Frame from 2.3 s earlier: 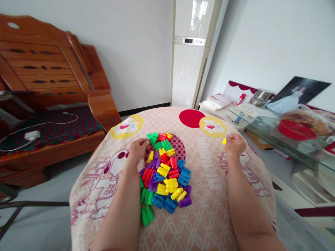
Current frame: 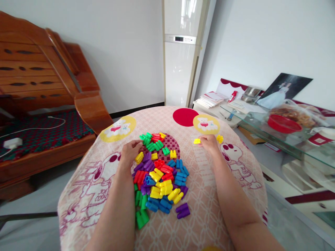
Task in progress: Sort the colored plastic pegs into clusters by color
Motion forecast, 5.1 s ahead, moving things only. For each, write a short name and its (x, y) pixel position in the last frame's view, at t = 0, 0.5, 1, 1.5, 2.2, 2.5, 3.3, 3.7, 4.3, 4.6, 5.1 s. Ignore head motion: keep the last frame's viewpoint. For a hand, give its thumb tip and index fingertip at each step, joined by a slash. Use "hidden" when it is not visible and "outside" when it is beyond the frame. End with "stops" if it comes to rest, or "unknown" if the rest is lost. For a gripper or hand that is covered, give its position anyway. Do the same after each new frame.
yellow plastic peg: (197, 141) (214, 130) (224, 136) (222, 138) (223, 138) (223, 138) (223, 138) (223, 138) hidden hidden hidden
yellow plastic peg: (139, 158) (139, 158) (139, 158) (139, 158) (141, 152) (165, 149) (229, 136) (230, 141) (224, 141) hidden hidden
left hand: (143, 144)/(144, 142) (143, 144)/(144, 142) (143, 144)/(144, 142) (141, 144)/(142, 142) (146, 148)/(145, 145) (166, 144)/(165, 141) (147, 142)/(146, 138) (147, 142)/(146, 139) (147, 143)/(146, 141) (146, 144)/(145, 141) (144, 144)/(144, 141)
right hand: (200, 140)/(197, 141) (218, 131)/(216, 130) (228, 136)/(228, 136) (227, 132)/(225, 135) (194, 135)/(193, 139) (174, 147)/(171, 146) (233, 137)/(233, 137) (235, 141)/(233, 142) (230, 141)/(226, 140) (203, 137)/(200, 138) (167, 193)/(167, 185)

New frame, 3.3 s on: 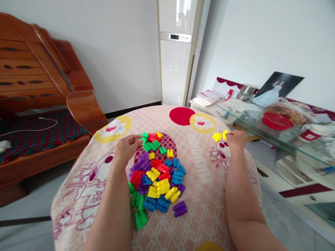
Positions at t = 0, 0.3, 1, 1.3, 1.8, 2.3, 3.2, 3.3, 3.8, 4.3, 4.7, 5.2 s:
yellow plastic peg: (225, 134) (226, 139) (220, 140) hidden hidden hidden hidden hidden hidden hidden hidden hidden
yellow plastic peg: (163, 186) (163, 186) (163, 186) (163, 186) (161, 184) (200, 137) (207, 144) (207, 144) (215, 133) (213, 138) hidden hidden
green plastic peg: hidden hidden hidden hidden hidden hidden hidden hidden hidden hidden (159, 145) (172, 142)
left hand: (143, 141)/(143, 138) (143, 142)/(142, 139) (144, 143)/(143, 141) (142, 143)/(142, 141) (141, 144)/(140, 141) (141, 144)/(140, 142) (142, 144)/(141, 142) (141, 144)/(141, 142) (142, 144)/(141, 142) (142, 141)/(142, 138) (156, 146)/(157, 138) unknown
right hand: (229, 135)/(228, 135) (230, 139)/(229, 140) (226, 139)/(222, 138) (200, 135)/(196, 137) (164, 192)/(164, 184) (198, 135)/(202, 138) (212, 141)/(208, 141) (211, 141)/(208, 142) (220, 134)/(219, 135) (213, 134)/(215, 134) (187, 142)/(187, 143) (173, 148)/(170, 141)

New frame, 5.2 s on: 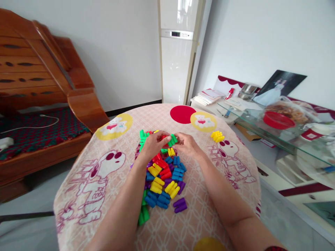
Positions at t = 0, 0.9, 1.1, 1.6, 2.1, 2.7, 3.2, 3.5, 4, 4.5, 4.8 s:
yellow plastic peg: (171, 151) (171, 151) (170, 151) (180, 143) (214, 135) hidden hidden hidden hidden hidden hidden
yellow plastic peg: (157, 131) (157, 131) (157, 131) (157, 131) (157, 131) (157, 131) (154, 134) (152, 142) (190, 138) (222, 139) (222, 139)
green plastic peg: (172, 140) (163, 134) (168, 147) stops
right hand: (173, 146)/(170, 139) (174, 145)/(169, 141) (172, 151)/(173, 150) (181, 144)/(182, 144) (216, 132)/(213, 132) (203, 132)/(203, 131) (160, 131)/(160, 132) (157, 144)/(155, 141) (191, 141)/(191, 139) (227, 139)/(226, 137) (225, 141)/(225, 133)

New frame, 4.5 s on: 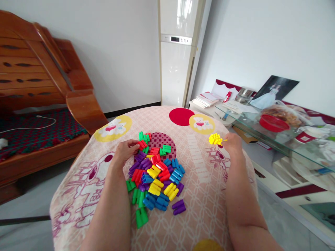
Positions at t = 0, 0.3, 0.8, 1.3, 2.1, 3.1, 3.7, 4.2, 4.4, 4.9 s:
yellow plastic peg: (150, 156) (150, 156) (150, 156) (150, 156) (156, 148) (213, 138) (215, 143) hidden hidden hidden
left hand: (141, 146)/(141, 144) (141, 146)/(141, 144) (141, 146)/(141, 144) (140, 145)/(141, 143) (157, 148)/(155, 147) (153, 140)/(152, 140) (144, 140)/(143, 139) (149, 146)/(152, 140) (140, 143)/(140, 143) (152, 144)/(152, 138)
right hand: (225, 141)/(223, 139) (222, 143)/(223, 135) (218, 137)/(220, 130) (165, 158)/(160, 156) (164, 155)/(161, 147) (215, 138)/(213, 137) (220, 143)/(217, 143) (185, 146)/(183, 146) (182, 148)/(181, 149) (182, 148)/(180, 150)

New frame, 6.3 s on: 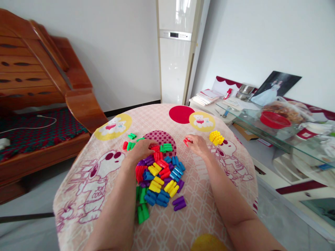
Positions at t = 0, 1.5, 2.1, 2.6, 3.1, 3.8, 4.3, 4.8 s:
yellow plastic peg: (154, 169) (154, 169) (154, 169) (154, 169) (154, 169) (155, 169) (164, 156) (164, 163)
red plastic peg: (187, 142) (222, 136) stops
red plastic peg: (155, 148) (158, 142) (170, 143) (206, 138) (209, 140) stops
left hand: (152, 151)/(158, 148) (158, 144)/(158, 139) (172, 150)/(171, 147) (160, 141)/(159, 139) (146, 142)/(147, 139) (148, 146)/(151, 144) stops
right hand: (188, 142)/(184, 139) (202, 130)/(200, 130) (173, 143)/(172, 141) (209, 135)/(206, 133) (212, 136)/(209, 135) (156, 171)/(153, 166) (167, 153)/(167, 158) (165, 160)/(165, 158)

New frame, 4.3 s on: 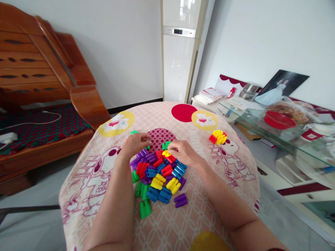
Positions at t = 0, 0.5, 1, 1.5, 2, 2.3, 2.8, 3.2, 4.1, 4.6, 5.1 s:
yellow plastic peg: (166, 153) (166, 161) (174, 146) (209, 141) (206, 140) (206, 140) (206, 140) (206, 140) (205, 140) (209, 137) (208, 136)
red plastic peg: (225, 135) (225, 135) (225, 135) hidden hidden hidden (226, 134) (226, 134) (193, 149) stops
red plastic peg: (213, 139) (213, 139) (213, 139) (213, 139) (212, 137) (192, 147) (199, 164) stops
right hand: (170, 151)/(169, 156) (167, 158)/(167, 156) (180, 147)/(179, 149) (219, 136)/(216, 137) (214, 136)/(214, 137) (218, 127)/(216, 127) (229, 130)/(223, 134) (229, 129)/(224, 134) (203, 139)/(202, 139) (227, 130)/(226, 129) (228, 133)/(228, 133)

